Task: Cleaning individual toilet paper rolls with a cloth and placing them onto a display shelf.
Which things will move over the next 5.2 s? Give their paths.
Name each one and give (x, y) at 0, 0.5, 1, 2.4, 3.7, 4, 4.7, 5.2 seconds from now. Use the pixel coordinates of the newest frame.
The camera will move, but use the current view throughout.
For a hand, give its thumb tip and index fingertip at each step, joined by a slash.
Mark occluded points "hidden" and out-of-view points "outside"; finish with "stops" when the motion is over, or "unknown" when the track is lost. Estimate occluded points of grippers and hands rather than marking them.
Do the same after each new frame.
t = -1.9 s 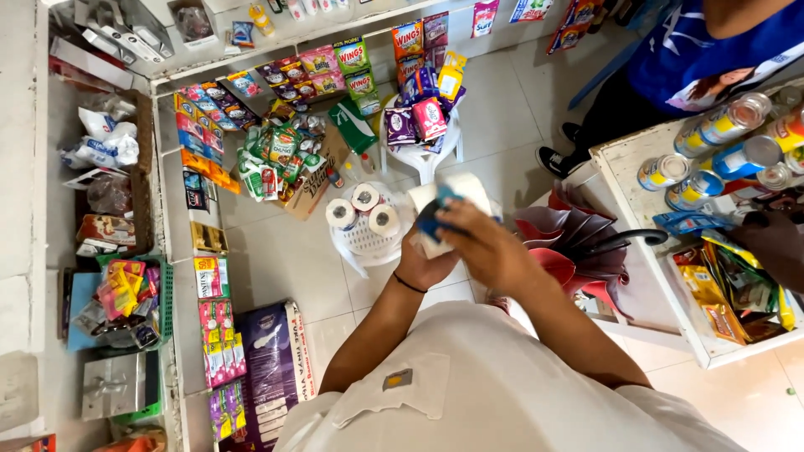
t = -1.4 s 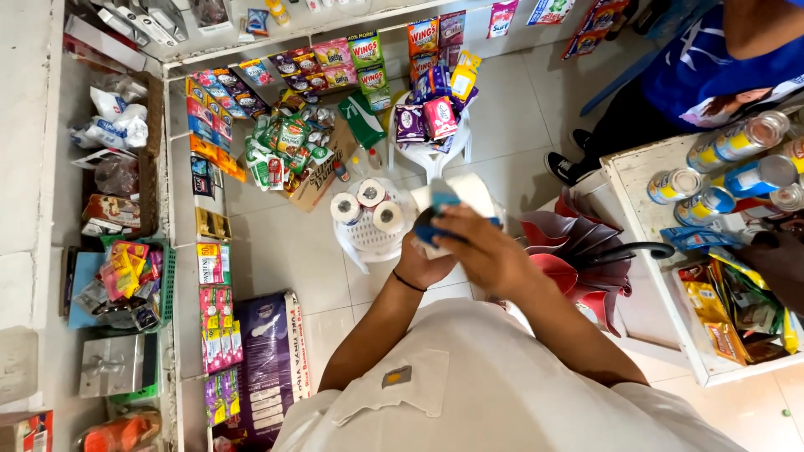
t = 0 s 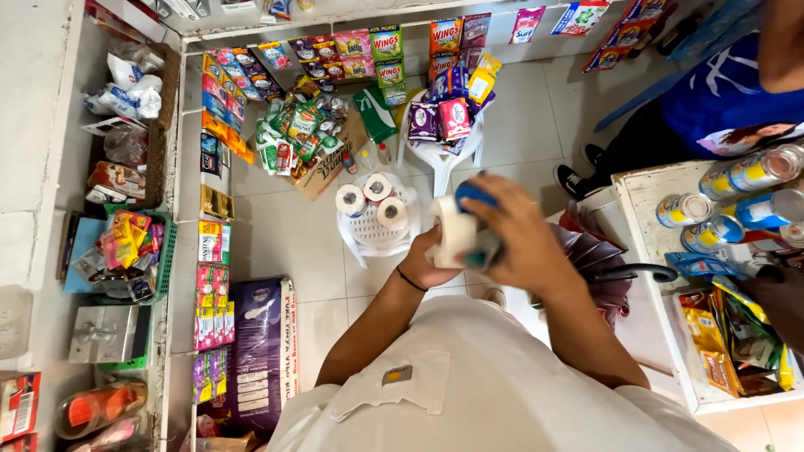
white toilet paper roll: (460, 231) (443, 233) (444, 247) (450, 223) (448, 222) (461, 201) (443, 212) (483, 188)
blue cleaning cloth: (475, 211) (456, 219) (448, 227) (468, 214) (470, 206) (491, 203) (472, 202) (518, 226)
left hand: (430, 220)/(459, 211) (422, 231)/(447, 219) (426, 227)/(444, 217) (422, 217)/(446, 209) (429, 226)/(446, 209) (410, 205)/(448, 187) (422, 213)/(447, 199) (412, 224)/(451, 196)
right hand: (456, 260)/(460, 201) (449, 262)/(447, 210) (443, 277)/(431, 222) (459, 252)/(451, 209) (455, 244)/(460, 190) (472, 217)/(481, 180) (446, 237)/(461, 177) (469, 226)/(517, 177)

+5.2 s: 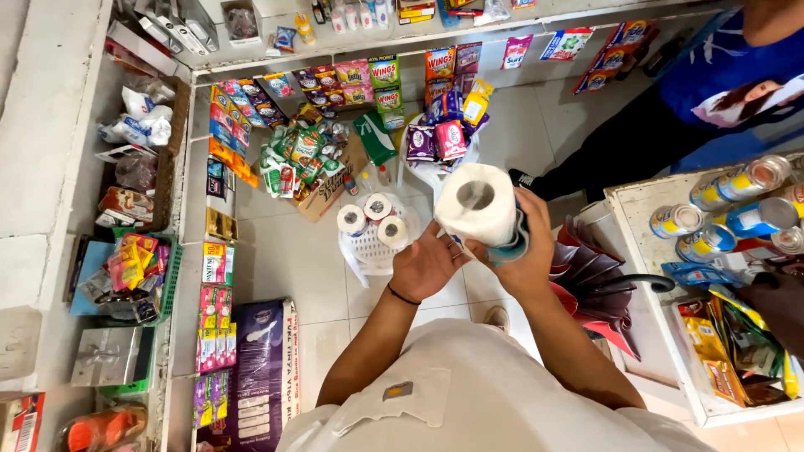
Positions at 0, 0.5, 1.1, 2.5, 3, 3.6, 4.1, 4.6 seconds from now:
white toilet paper roll: (477, 206) (463, 222) (481, 222) (447, 250) (413, 228) (427, 226) (435, 221) (418, 229)
blue cleaning cloth: (513, 241) (501, 255) (516, 260) (463, 232) (426, 214) (445, 214) (459, 214) (427, 228)
left hand: (410, 242)/(448, 215) (419, 238)/(443, 216) (448, 235)/(459, 223) (428, 231)/(454, 221) (413, 230)/(440, 196) (410, 230)/(436, 199) (405, 228)/(444, 206) (407, 234)/(426, 223)
right hand: (465, 242)/(510, 194) (451, 256)/(498, 208) (464, 260)/(516, 214) (441, 271)/(439, 223) (421, 257)/(442, 190) (443, 247)/(430, 203) (453, 243)/(445, 196) (421, 253)/(417, 216)

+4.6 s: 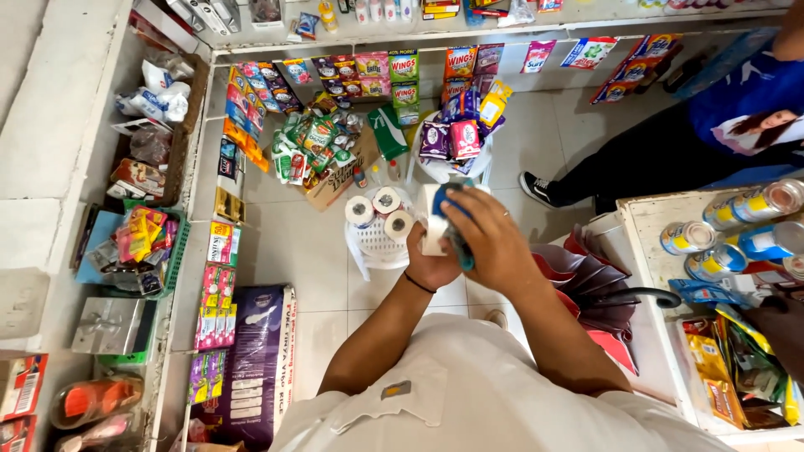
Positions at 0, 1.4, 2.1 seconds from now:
blue cleaning cloth: (450, 216) (461, 218) (466, 210)
right hand: (441, 240)/(441, 203) (448, 255)/(449, 191) (448, 235)/(461, 183)

